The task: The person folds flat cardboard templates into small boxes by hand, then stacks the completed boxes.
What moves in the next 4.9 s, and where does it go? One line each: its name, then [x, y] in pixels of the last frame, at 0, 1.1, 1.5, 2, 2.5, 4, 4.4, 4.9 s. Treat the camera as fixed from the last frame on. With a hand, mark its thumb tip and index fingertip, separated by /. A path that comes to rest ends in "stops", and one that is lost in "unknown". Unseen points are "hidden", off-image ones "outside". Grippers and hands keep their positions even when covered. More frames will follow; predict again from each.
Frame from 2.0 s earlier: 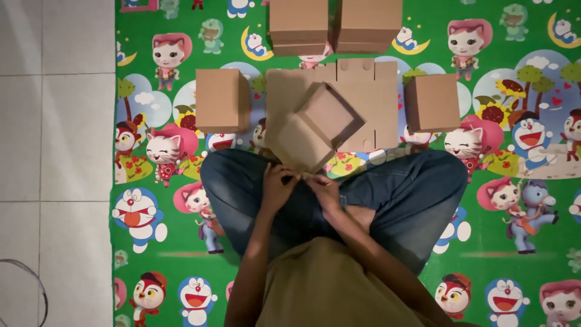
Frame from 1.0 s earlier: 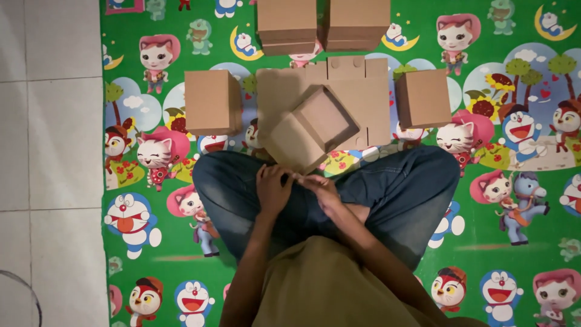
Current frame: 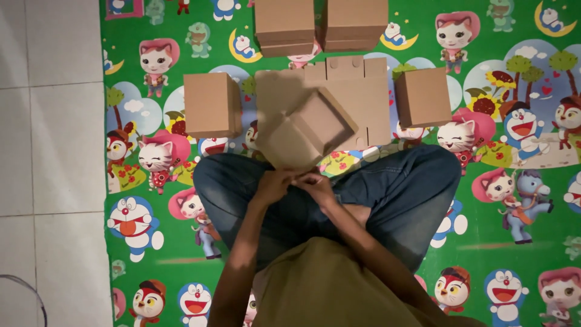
small cardboard box: [310, 131] [319, 128] [319, 118] [315, 120] [319, 119] [323, 140] [322, 140] [331, 156]
left hand: [291, 174]/[298, 170] [280, 144]/[280, 140] [302, 108]/[291, 99] [286, 100]/[281, 82] [292, 104]/[285, 93] [308, 146]/[296, 141] [304, 140]/[296, 142] [309, 151]/[301, 136]
right hand: [292, 182]/[296, 180] [346, 135]/[383, 117] [336, 149]/[352, 130] [347, 121]/[359, 114] [357, 107]/[358, 103] [344, 148]/[347, 130] [343, 144]/[353, 123] [357, 161]/[365, 142]

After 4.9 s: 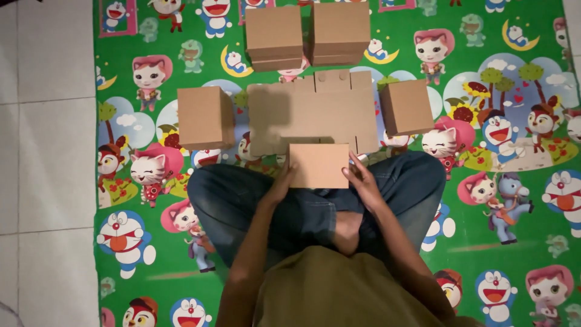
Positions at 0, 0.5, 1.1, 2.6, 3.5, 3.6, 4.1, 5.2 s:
small cardboard box: [319, 165] [419, 101] [424, 99] [416, 97] stops
cardboard box template: [313, 114] [313, 114] [313, 114] [290, 98] [273, 82] [272, 78] [265, 96] [255, 70]
right hand: [344, 170]/[351, 152] [433, 115]/[432, 123] [431, 117]/[429, 127] [347, 141]/[358, 127] [340, 100]/[344, 94] [341, 104]/[344, 96] [342, 136]/[351, 129] [279, 133]/[294, 115]

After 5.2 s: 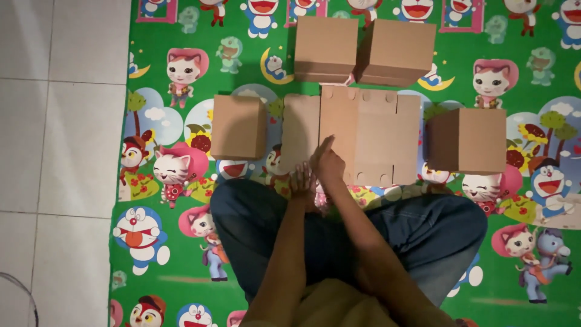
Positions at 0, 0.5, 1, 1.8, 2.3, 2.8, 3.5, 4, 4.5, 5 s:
cardboard box template: [338, 135] [335, 139] [337, 135] [332, 141] [338, 133] [330, 143] [331, 138] [339, 136] [333, 147] [332, 152]
left hand: [321, 188]/[314, 172] [319, 180]/[317, 166] [322, 183]/[319, 166] [322, 184]/[318, 168] [324, 186]/[320, 168] [314, 180]/[309, 169] [300, 166]/[281, 151] [301, 164]/[281, 156] [294, 167]/[274, 158] [287, 171]/[270, 161]
right hand: [316, 157]/[335, 138] [335, 144]/[349, 128] [344, 151]/[355, 138] [325, 154]/[324, 154] [326, 129]/[327, 132] [307, 168]/[325, 155] [310, 174]/[339, 141] [384, 168]/[386, 152] [372, 177]/[373, 157] [371, 174]/[373, 162]

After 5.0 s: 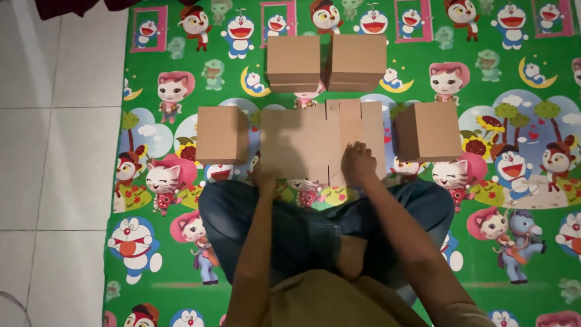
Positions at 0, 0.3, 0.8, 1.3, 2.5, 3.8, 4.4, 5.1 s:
cardboard box template: [312, 144] [311, 142] [311, 141] [312, 139] [316, 147] [327, 141] stops
left hand: [274, 166]/[258, 158] [277, 168]/[260, 155] [276, 174]/[257, 152] [278, 168]/[273, 153] [276, 152]/[271, 146] [318, 170]/[322, 138] [307, 165]/[310, 131] [308, 182]/[310, 167]
right hand: [349, 157]/[350, 147] [348, 155]/[351, 147] [347, 157]/[351, 146] [344, 155]/[349, 149] [354, 150]/[346, 133] [350, 162]/[330, 142] stops

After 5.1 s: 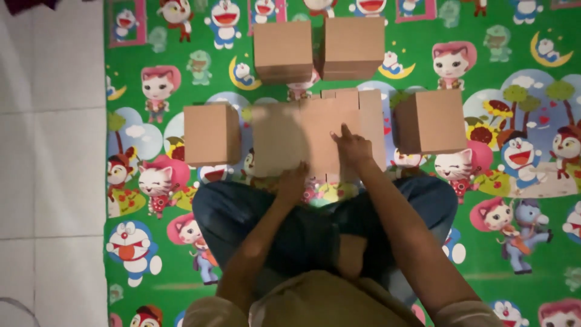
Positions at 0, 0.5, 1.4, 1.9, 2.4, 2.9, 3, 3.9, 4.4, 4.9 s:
cardboard box template: [329, 136] [331, 143] [339, 143] [342, 141] [341, 142] [344, 144] [345, 143] [337, 147] [330, 147] [329, 148]
left hand: [307, 180]/[308, 164] [312, 167]/[307, 164] [317, 186]/[306, 173] [317, 188]/[310, 178] [313, 177]/[305, 167] [307, 172]/[301, 164] [306, 171]/[300, 164] [304, 179]/[302, 168] [305, 176]/[301, 165] [322, 175]/[300, 153]
right hand: [345, 154]/[332, 140] [347, 159]/[334, 143] [374, 172]/[375, 166] [366, 168]/[368, 158] [368, 176]/[371, 172] [363, 177]/[363, 182] [362, 179]/[362, 182] [366, 179]/[368, 176] [358, 179]/[358, 172] [361, 183]/[362, 176]

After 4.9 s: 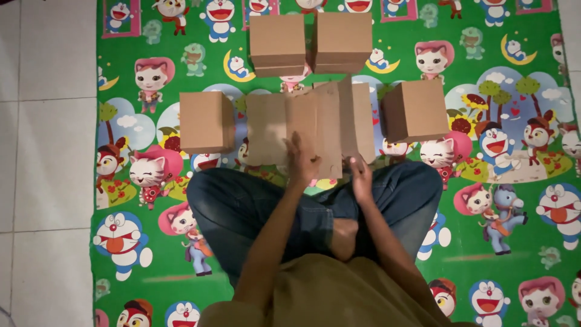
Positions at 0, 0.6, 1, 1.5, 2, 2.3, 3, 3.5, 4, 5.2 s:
cardboard box template: [321, 128] [308, 132] [295, 131] [309, 132] [314, 131] [312, 131] [303, 132] [301, 131] [293, 142] [291, 144]
left hand: [314, 157]/[293, 134] [273, 153]/[271, 155] [278, 157]/[280, 153] [282, 155]/[269, 153] [277, 153]/[270, 155] [272, 151]/[260, 145] [348, 151]/[341, 143] [319, 149]/[323, 149] [329, 164]/[325, 162] [328, 167]/[326, 165]
right hand: [352, 160]/[353, 154] [328, 155]/[337, 130] [297, 154]/[300, 138] [338, 165]/[362, 139] [369, 157]/[369, 145] [366, 151]/[374, 146] [341, 173]/[347, 156] [344, 160]/[346, 158] [334, 164]/[338, 161] [332, 166]/[334, 163]

